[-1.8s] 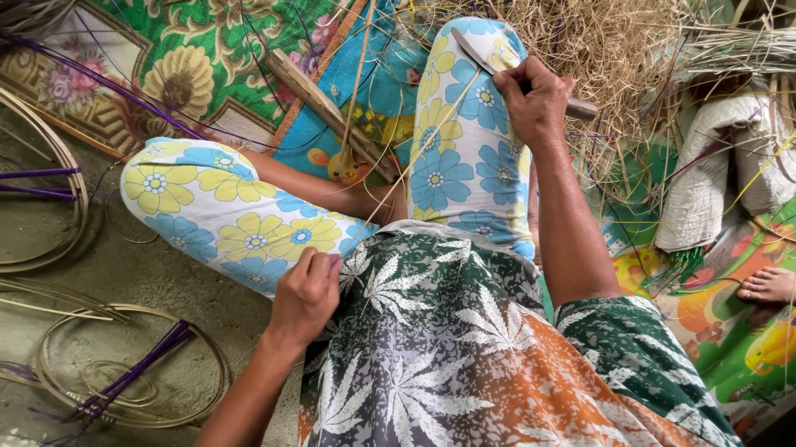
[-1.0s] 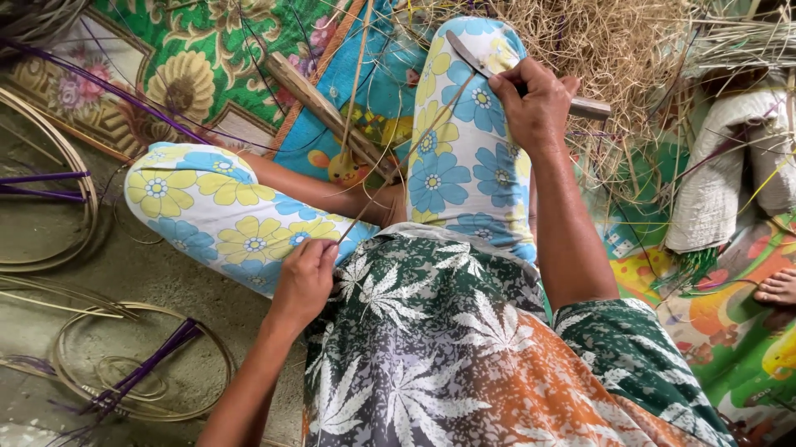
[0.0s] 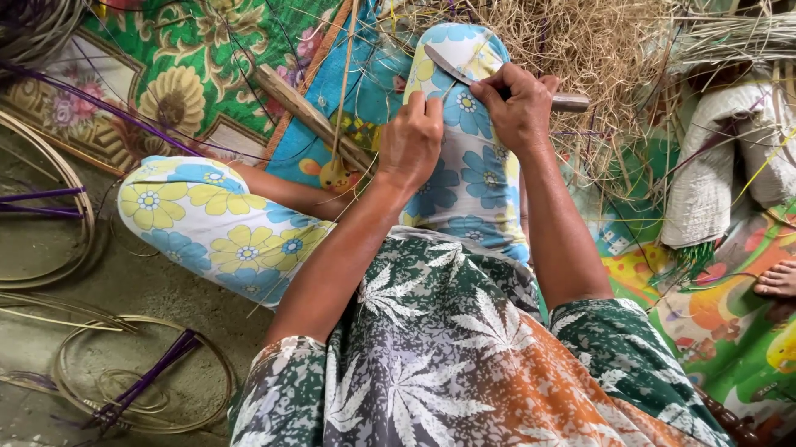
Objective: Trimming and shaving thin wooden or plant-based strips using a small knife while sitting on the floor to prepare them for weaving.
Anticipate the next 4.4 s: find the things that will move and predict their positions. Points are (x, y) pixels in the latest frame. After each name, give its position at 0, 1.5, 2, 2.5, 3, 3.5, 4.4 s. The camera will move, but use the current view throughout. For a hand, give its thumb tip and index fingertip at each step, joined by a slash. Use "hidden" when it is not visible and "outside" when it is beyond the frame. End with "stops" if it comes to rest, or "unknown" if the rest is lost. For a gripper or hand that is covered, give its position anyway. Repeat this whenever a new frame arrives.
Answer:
small curved knife with wooden handle: (501, 91) (583, 68) (492, 108) stops
thin pale weaving strip: (470, 65) hidden (470, 83) (495, 73) (479, 65) (479, 65) (470, 75)
left hand: (426, 116)/(430, 116) outside (429, 112)/(419, 105) (377, 151)/(375, 150) (447, 108)/(441, 114) (430, 128)/(424, 130) (389, 172)/(389, 176)
right hand: (471, 86)/(485, 94) (590, 35)/(588, 47) (470, 87)/(486, 88) (468, 90)/(483, 93) (464, 103)/(478, 103) (466, 98)/(482, 98) (468, 95)/(481, 103)

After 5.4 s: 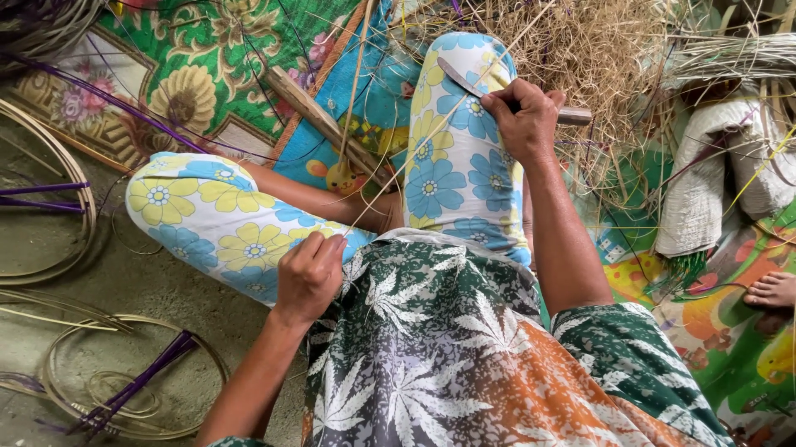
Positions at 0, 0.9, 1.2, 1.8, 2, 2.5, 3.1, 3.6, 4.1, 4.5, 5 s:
small curved knife with wooden handle: (510, 106) (578, 72) (601, 105) stops
thin pale weaving strip: (448, 115) (378, 138) (459, 203) (515, 114) (493, 105) (467, 91) (421, 141) (456, 182) (471, 94) (440, 164) (452, 105)
left hand: (335, 242)/(341, 238) (293, 262)/(299, 247) (362, 193)/(362, 193) (385, 168)/(384, 171) (391, 180)/(386, 186) (371, 236)/(372, 239) (315, 268)/(319, 265) (376, 201)/(376, 204) (372, 243)/(370, 244) (334, 292)/(338, 292) (359, 250)/(363, 249)
right hand: (480, 98)/(493, 105) (571, 45)/(604, 23) (366, 209)/(377, 175) (407, 130)/(447, 132) (434, 95)/(474, 104) (505, 40)/(542, 67) outside/(660, 29) (376, 188)/(404, 164) (461, 66)/(500, 75) (558, 17)/(599, 38) outside

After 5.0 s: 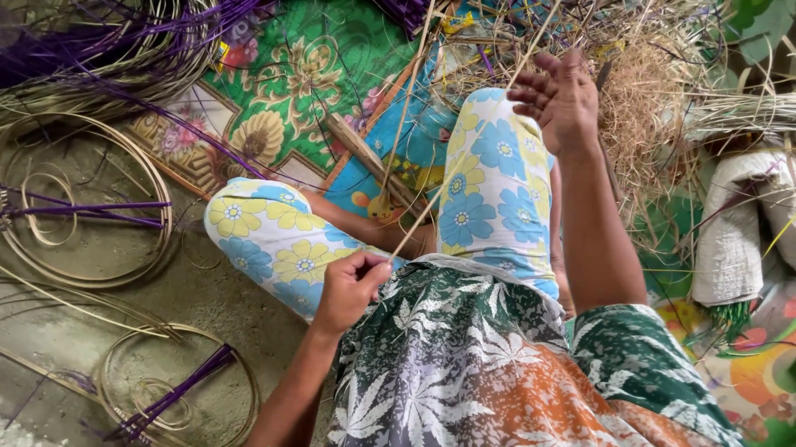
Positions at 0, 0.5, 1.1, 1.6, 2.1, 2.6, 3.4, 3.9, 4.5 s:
small curved knife with wooden handle: (602, 134) (602, 134) (586, 131) (614, 147) (553, 155) (538, 140) (530, 136) (533, 135) (631, 107)
thin pale weaving strip: (470, 147) (454, 201) (423, 197) (425, 200) (447, 187) (448, 187) (406, 233) (357, 247) (208, 59)
left hand: (385, 272)/(389, 271) (347, 288)/(377, 266) (446, 168)/(446, 173) (443, 173)/(444, 179) (464, 165)/(463, 176) (465, 166)/(462, 177) (434, 199)/(434, 205) (376, 219)/(378, 224) (192, 61)/(211, 65)
right hand: (572, 57)/(541, 63) (550, 70)/(539, 82) (564, 136)/(576, 134) (608, 150)/(603, 146) (519, 147)/(536, 157) (507, 147)/(528, 152) (509, 140)/(530, 150) (508, 134)/(531, 153) (645, 113)/(607, 127)

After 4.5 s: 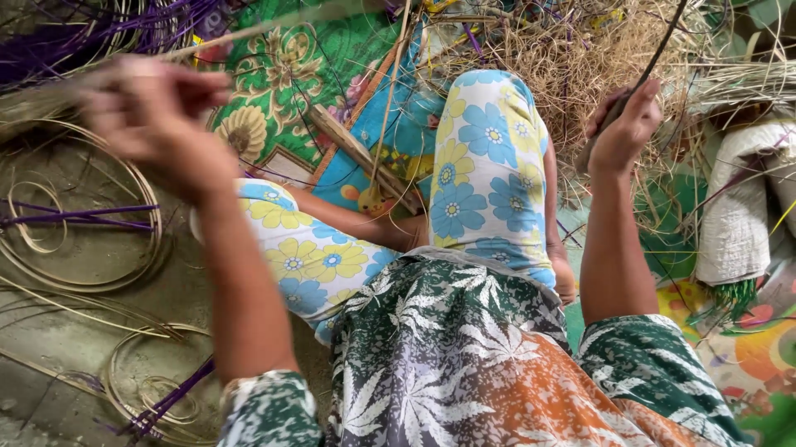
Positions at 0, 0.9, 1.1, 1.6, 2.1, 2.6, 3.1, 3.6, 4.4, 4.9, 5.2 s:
small curved knife with wooden handle: (632, 92) (517, 130) (516, 131) (520, 131) (525, 126) (524, 124) (524, 123) (518, 123) (513, 120) (555, 93) (508, 107)
thin pale weaving strip: (168, 57) (460, 120) (462, 129) (466, 108) (519, 62) (522, 63) (508, 87) (479, 123) (414, 204) (366, 193) (408, 218)
left hand: (150, 61)/(172, 63) (328, 128)/(353, 141) (358, 167)/(362, 170) (417, 172)/(416, 176) (478, 126)/(471, 136) (463, 147)/(461, 156) (436, 181)/(437, 188) (397, 230)/(399, 236) (311, 328)/(315, 330) (256, 354)/(264, 353) (310, 317)/(314, 322)
right hand: (650, 91)/(610, 106) (500, 127)/(523, 146) (499, 129)/(523, 143) (503, 129)/(528, 141) (507, 128)/(533, 137) (507, 127)/(532, 136) (509, 125)/(534, 134) (511, 123)/(534, 133) (515, 111)/(535, 132) (571, 81)/(574, 110) (553, 92)/(532, 94)

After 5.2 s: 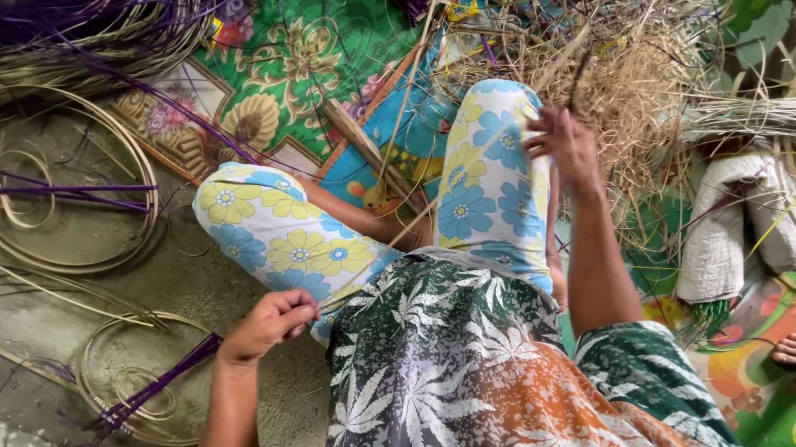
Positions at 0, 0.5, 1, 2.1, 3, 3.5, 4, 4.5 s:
thin pale weaving strip: (417, 220) (419, 189) (415, 187) (389, 290) (419, 328) (408, 333) stops
left hand: (311, 311)/(315, 316) (270, 259)/(270, 252) (223, 229)/(227, 228) (311, 185)/(300, 166) (399, 223)/(413, 220) (394, 256)/(397, 262) (395, 259)/(396, 267) (394, 262)/(394, 269)
right hand: (566, 113)/(545, 114) (541, 131)/(540, 126) (552, 123)/(553, 114) (460, 154)/(468, 123) (431, 241)/(422, 230) (424, 250)/(411, 244) (420, 251)/(414, 249) (406, 249)/(406, 249)

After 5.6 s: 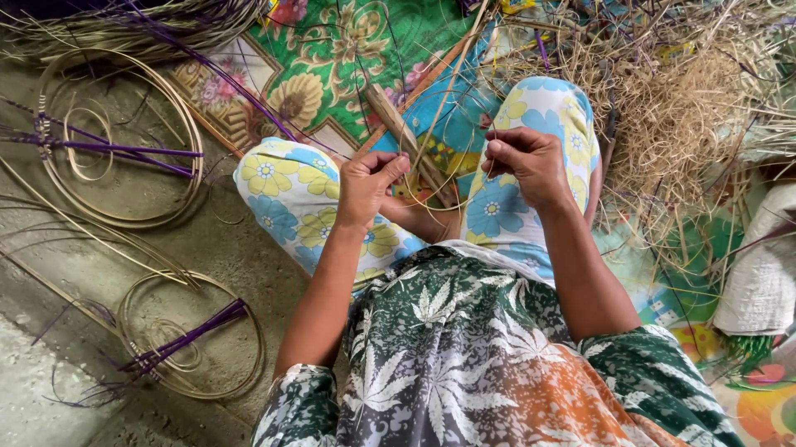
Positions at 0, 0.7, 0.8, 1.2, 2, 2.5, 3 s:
thin pale weaving strip: (442, 209) (347, 130) (340, 125) (357, 134) (441, 203) (424, 138) (107, 264)
left hand: (407, 160)/(404, 161) (344, 127)/(347, 128) (335, 124)/(339, 124) (352, 127)/(358, 131) (404, 158)/(405, 160) (278, 166)/(283, 171) (134, 324)/(136, 315)
right hand: (492, 145)/(491, 135) (545, 116)/(516, 121) (557, 113)/(522, 118) (545, 117)/(518, 117) (479, 140)/(479, 129) (574, 94)/(578, 95) (490, 162)/(520, 109)

